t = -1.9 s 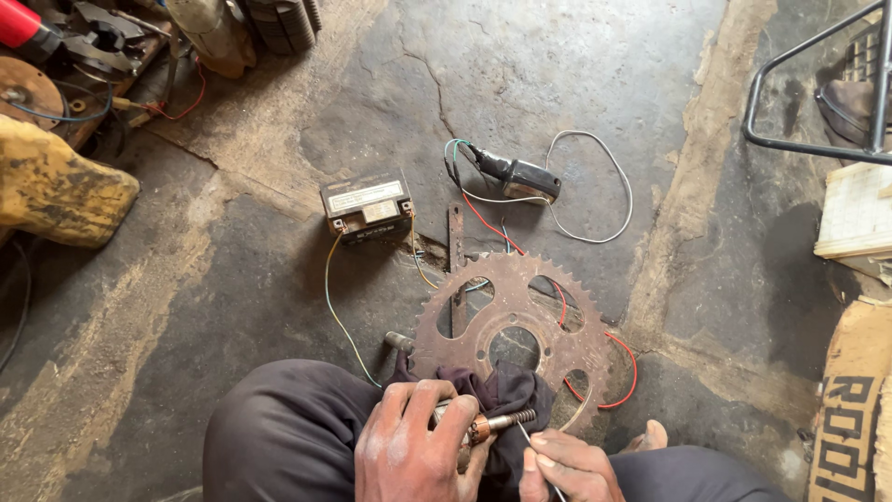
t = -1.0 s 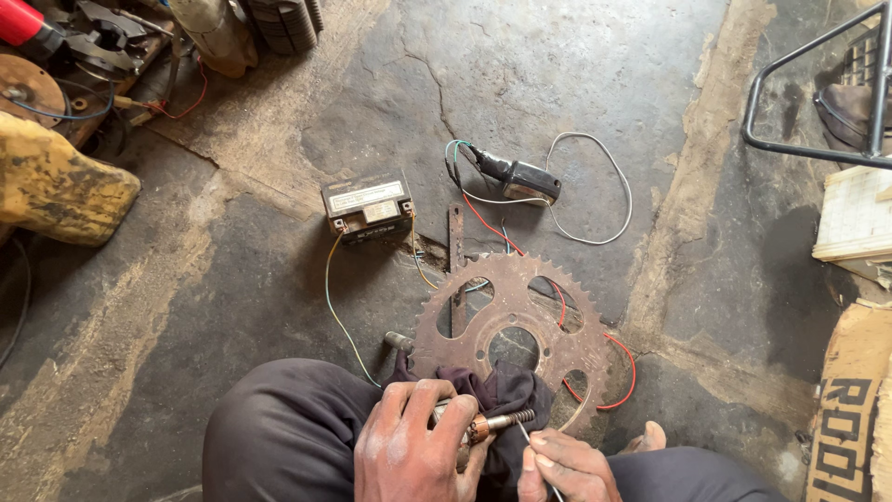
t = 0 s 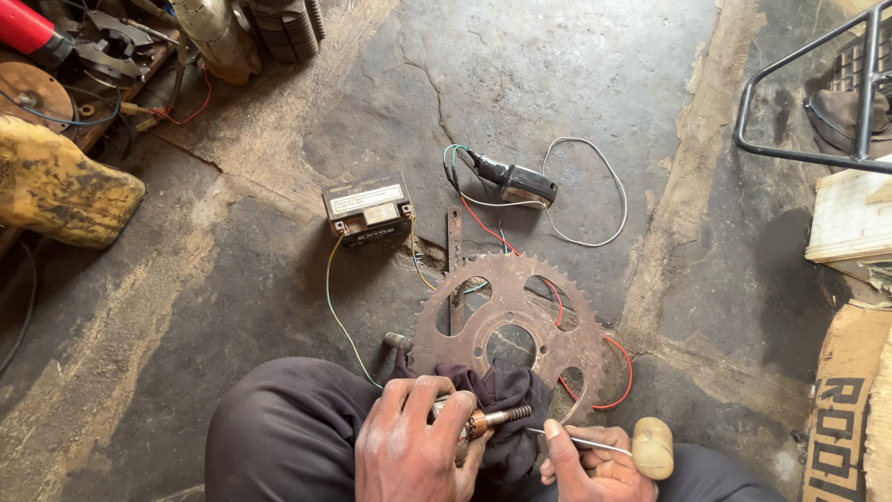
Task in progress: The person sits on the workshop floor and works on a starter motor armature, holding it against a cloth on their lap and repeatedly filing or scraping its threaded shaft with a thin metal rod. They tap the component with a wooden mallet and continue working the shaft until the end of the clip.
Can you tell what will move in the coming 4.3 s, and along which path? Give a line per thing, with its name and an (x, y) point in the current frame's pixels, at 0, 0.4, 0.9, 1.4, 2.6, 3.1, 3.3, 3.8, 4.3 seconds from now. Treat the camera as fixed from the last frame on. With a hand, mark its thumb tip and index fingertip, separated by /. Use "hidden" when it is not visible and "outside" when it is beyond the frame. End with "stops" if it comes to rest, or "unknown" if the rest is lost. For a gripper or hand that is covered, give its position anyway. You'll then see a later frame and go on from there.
thin metal pick with wooden mallet-like handle: (613, 448) (635, 474) (599, 478) (587, 488) (577, 492) (573, 493) (583, 493) stops
right hand: (554, 430)/(565, 437) (576, 446)/(583, 446) (539, 438)/(558, 439) (532, 443)/(548, 444) (540, 446)/(552, 442) (535, 455)/(548, 447) (541, 451)/(553, 447) (533, 442)/(549, 443) (534, 442)/(549, 444)

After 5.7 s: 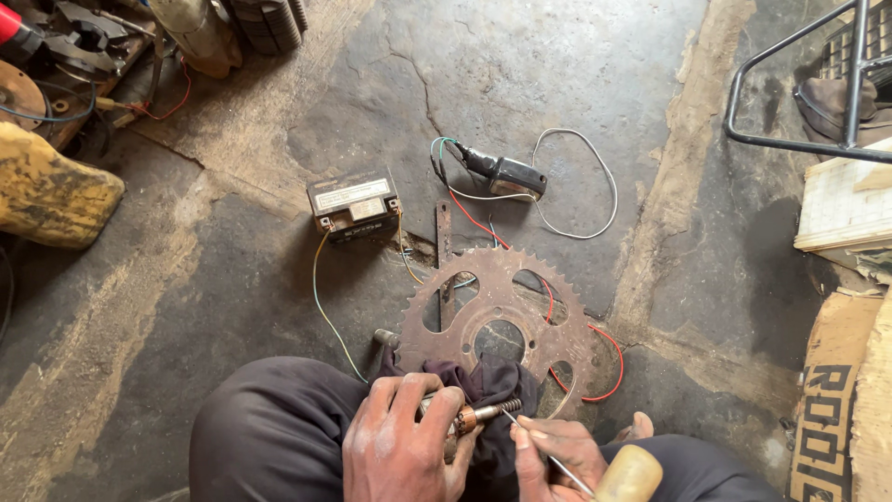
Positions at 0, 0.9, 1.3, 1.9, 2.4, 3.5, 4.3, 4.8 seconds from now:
starter motor armature with threaded shaft: (463, 418) (462, 417) (463, 416) (465, 415) (464, 415) (460, 401) (455, 396) (449, 391)
thin metal pick with wooden mallet-like handle: (576, 480) (565, 483) (562, 484) (569, 486) (567, 488) (580, 441) (623, 418) (564, 385)
left hand: (473, 429)/(454, 404) (473, 428)/(456, 401) (473, 426)/(456, 397) (474, 426)/(459, 399) (473, 428)/(460, 398) (468, 410)/(452, 387) (471, 406)/(450, 379) (459, 388)/(443, 370)
right hand: (524, 432)/(537, 436) (516, 428)/(528, 434) (516, 429)/(531, 434) (520, 423)/(542, 431) (519, 427)/(532, 432) (523, 409)/(531, 403) (569, 392)/(571, 385) (514, 368)/(511, 368)

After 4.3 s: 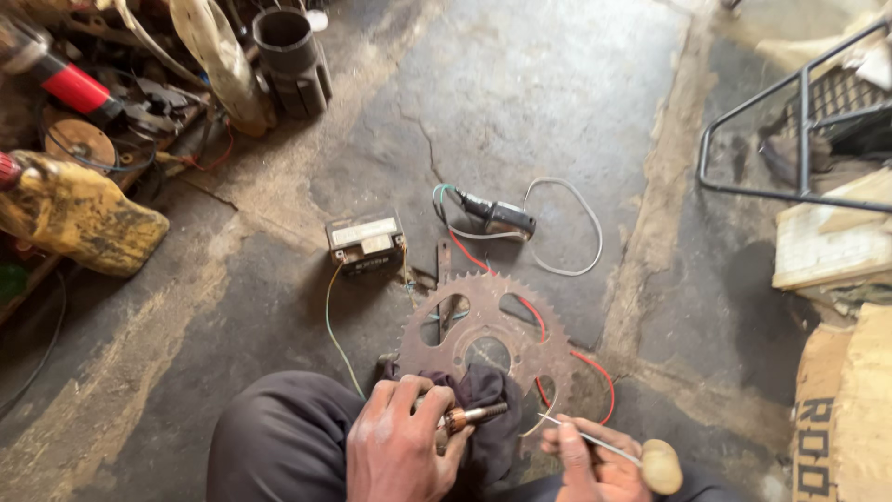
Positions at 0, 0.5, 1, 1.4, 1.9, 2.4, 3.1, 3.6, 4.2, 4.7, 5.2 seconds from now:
starter motor armature with threaded shaft: (452, 420) (448, 420) (447, 443) (447, 441) (447, 414) (442, 430) (451, 431) (450, 421) (454, 428) (452, 433) (440, 424)
thin metal pick with wooden mallet-like handle: (619, 452) (565, 424) (582, 471) (568, 500) (591, 464) (572, 490) outside outside outside (576, 475) (575, 456)
left hand: (467, 430)/(448, 402) (458, 418)/(443, 399) (463, 459)/(448, 427) (465, 458)/(446, 426) (490, 422)/(444, 392) (457, 462)/(431, 372) (456, 474)/(443, 397) (459, 434)/(438, 388) (451, 423)/(440, 388) (449, 435)/(441, 397) (427, 409)/(422, 391)
right hand: (566, 425)/(567, 419) (514, 407)/(511, 407) (529, 458)/(540, 454) (512, 470)/(523, 465) (543, 444)/(550, 442) (516, 463)/(529, 461) (511, 466)/(524, 473) (514, 464)/(526, 466) (503, 460)/(514, 463) (519, 445)/(529, 438) (523, 438)/(530, 432)

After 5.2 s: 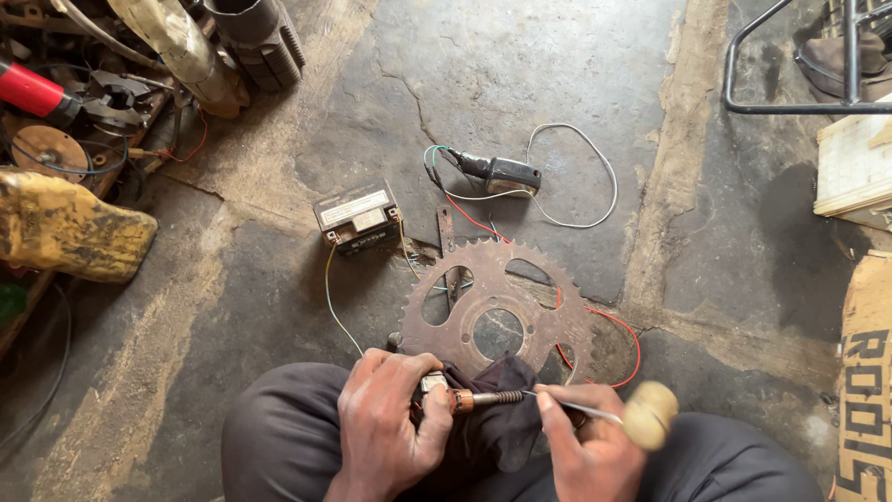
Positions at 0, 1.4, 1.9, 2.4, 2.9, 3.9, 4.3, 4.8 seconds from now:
thin metal pick with wooden mallet-like handle: (602, 414) (578, 479) (589, 481) (587, 477) (589, 479) (579, 470) (588, 462) (597, 461)
left hand: (441, 386)/(434, 368) (455, 411)/(439, 377) (450, 404)/(443, 376) (451, 397)/(444, 372) (453, 395)/(446, 371) (423, 382)/(447, 361) (441, 391)/(438, 339) (448, 447)/(436, 358)
right hand: (546, 401)/(553, 394) (520, 445)/(532, 437) (525, 442)/(537, 442) (524, 430)/(538, 428) (530, 433)/(546, 432) (522, 423)/(535, 423) (532, 423)/(545, 422) (537, 426)/(548, 427)

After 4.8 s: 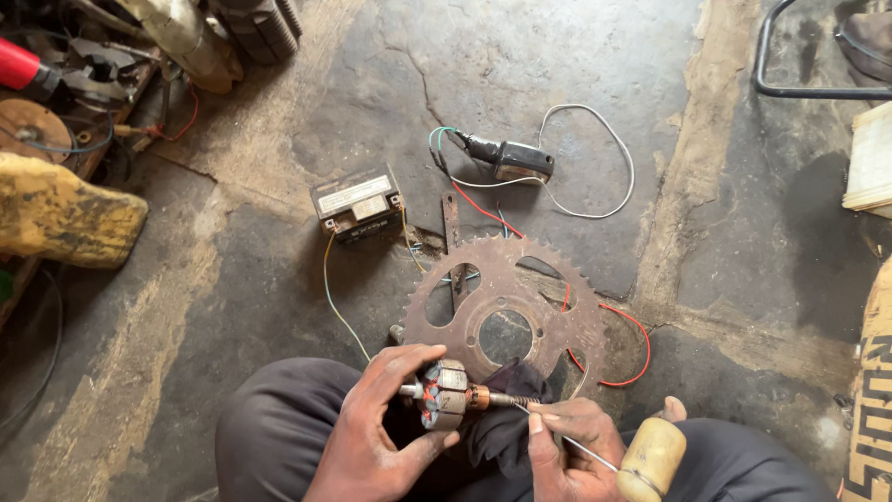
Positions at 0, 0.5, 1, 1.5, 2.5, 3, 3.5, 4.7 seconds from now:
starter motor armature with threaded shaft: (460, 397) (461, 400) (465, 397) (472, 393) (476, 390) (477, 389) (476, 391) (462, 404)
thin metal pick with wooden mallet-like handle: (601, 459) (599, 473) (599, 471) (604, 465) (607, 452) (614, 450) (619, 448) (594, 453)
left hand: (449, 444)/(439, 353) (449, 447)/(438, 362) (458, 442)/(440, 358) (468, 442)/(446, 355) (475, 443)/(449, 354) (475, 440)/(452, 352) (474, 442)/(452, 341) (475, 443)/(452, 401)
right hand: (540, 421)/(552, 423) (543, 423)/(556, 429) (540, 414)/(554, 419) (545, 416)/(557, 418) (553, 408)/(566, 405) (558, 403)/(573, 402) (561, 408)/(575, 408) (534, 409)/(549, 413)

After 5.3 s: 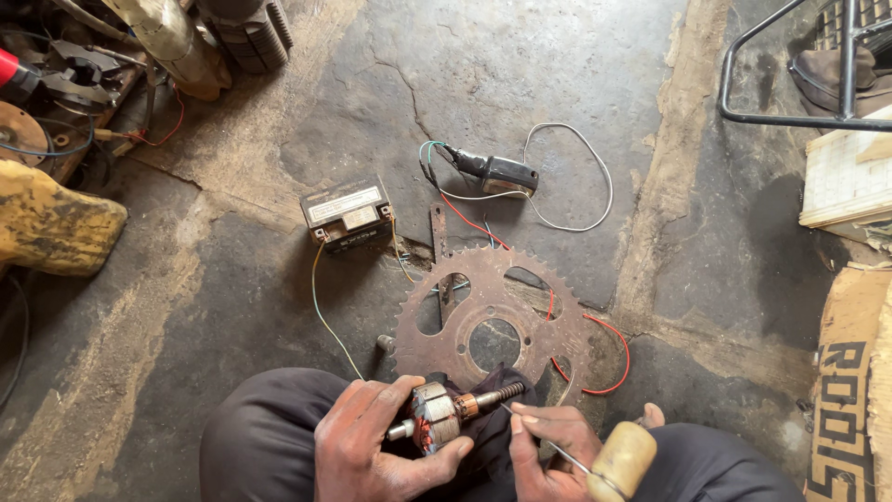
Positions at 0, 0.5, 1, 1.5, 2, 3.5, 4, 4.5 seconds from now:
starter motor armature with threaded shaft: (450, 411) (448, 407) (452, 399) (460, 387) (458, 388) (466, 396) stops
thin metal pick with wooden mallet-like handle: (576, 462) (581, 461) (573, 460) (555, 464) (585, 446) (582, 456) (578, 456) (570, 464)
left hand: (461, 441)/(418, 384) (460, 431)/(415, 382) (463, 415)/(418, 369) (470, 395)/(425, 367) (474, 403)/(421, 353) (491, 406)/(442, 364) (488, 404)/(439, 363) (484, 401)/(439, 362)
right hand: (516, 416)/(531, 421) (521, 415)/(533, 422) (521, 413)/(536, 415) (519, 408)/(529, 414) (540, 402)/(553, 401) (536, 411)/(550, 425) stops

